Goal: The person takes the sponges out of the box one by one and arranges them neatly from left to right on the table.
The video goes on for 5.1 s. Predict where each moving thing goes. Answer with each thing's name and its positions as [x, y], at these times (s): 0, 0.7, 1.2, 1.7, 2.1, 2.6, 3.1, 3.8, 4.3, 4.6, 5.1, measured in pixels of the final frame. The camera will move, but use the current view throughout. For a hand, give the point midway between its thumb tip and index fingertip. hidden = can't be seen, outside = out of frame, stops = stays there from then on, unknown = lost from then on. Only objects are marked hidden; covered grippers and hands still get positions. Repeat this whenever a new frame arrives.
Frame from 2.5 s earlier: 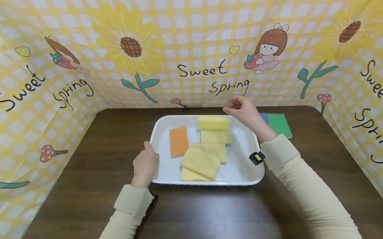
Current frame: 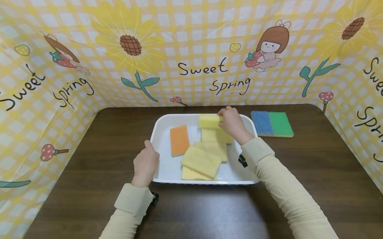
yellow sponge: [214, 121] [214, 120] [212, 116] [217, 110] [222, 108] [230, 108] [238, 112] [261, 112] [276, 117] [276, 126] [274, 138]
right hand: [212, 119] [214, 118] [214, 116] [220, 113] [225, 110] [232, 112] [242, 116] [264, 115] [278, 120] [280, 127] [277, 139]

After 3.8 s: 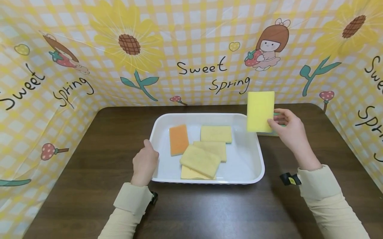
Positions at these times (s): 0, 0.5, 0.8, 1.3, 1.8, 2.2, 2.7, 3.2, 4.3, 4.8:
yellow sponge: [260, 112] [275, 117] [276, 126] [274, 138] [273, 147] [272, 154] [271, 153] [270, 151] stops
right hand: [264, 115] [278, 119] [279, 127] [277, 139] [275, 148] [273, 154] [272, 153] stops

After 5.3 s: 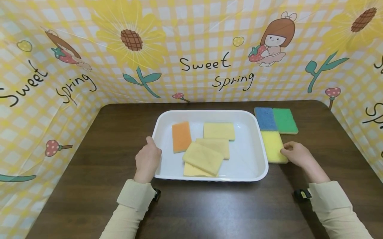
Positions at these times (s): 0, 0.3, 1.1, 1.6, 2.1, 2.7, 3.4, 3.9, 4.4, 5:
yellow sponge: [203, 158] [203, 158] [203, 158] [203, 158] [203, 158] [204, 157] [203, 154] [206, 151] [219, 139] [249, 127]
right hand: [276, 148] [276, 142] [237, 133] [204, 156] [198, 162] [201, 163] [205, 158] [209, 155] [220, 146] [249, 136]

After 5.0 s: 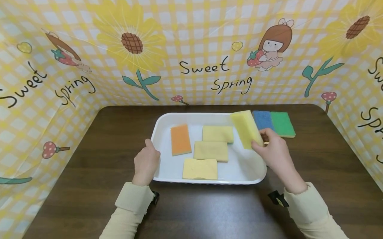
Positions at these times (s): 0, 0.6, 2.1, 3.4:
yellow sponge: [247, 129] [274, 129] [302, 146] [295, 148]
right hand: [247, 138] [273, 137] [305, 150] [298, 152]

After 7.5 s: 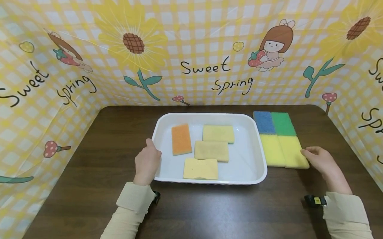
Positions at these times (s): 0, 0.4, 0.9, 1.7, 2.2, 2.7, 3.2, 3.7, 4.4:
right hand: [297, 148] [291, 133] [262, 128] [225, 144] [217, 153] [214, 157] [214, 157] [214, 155] [213, 152]

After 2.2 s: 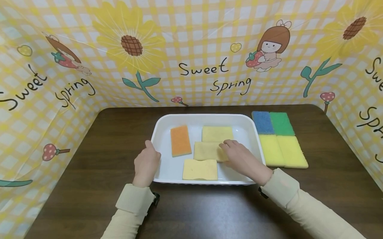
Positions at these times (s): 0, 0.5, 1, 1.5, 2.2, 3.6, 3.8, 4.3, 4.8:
orange and yellow sponge: [211, 151] [211, 152] [211, 151] [211, 151] [209, 150] [209, 142] [212, 141] [218, 137] [231, 132]
right hand: [216, 153] [213, 157] [213, 158] [214, 156] [212, 153] [212, 146] [214, 145] [221, 142] [234, 138]

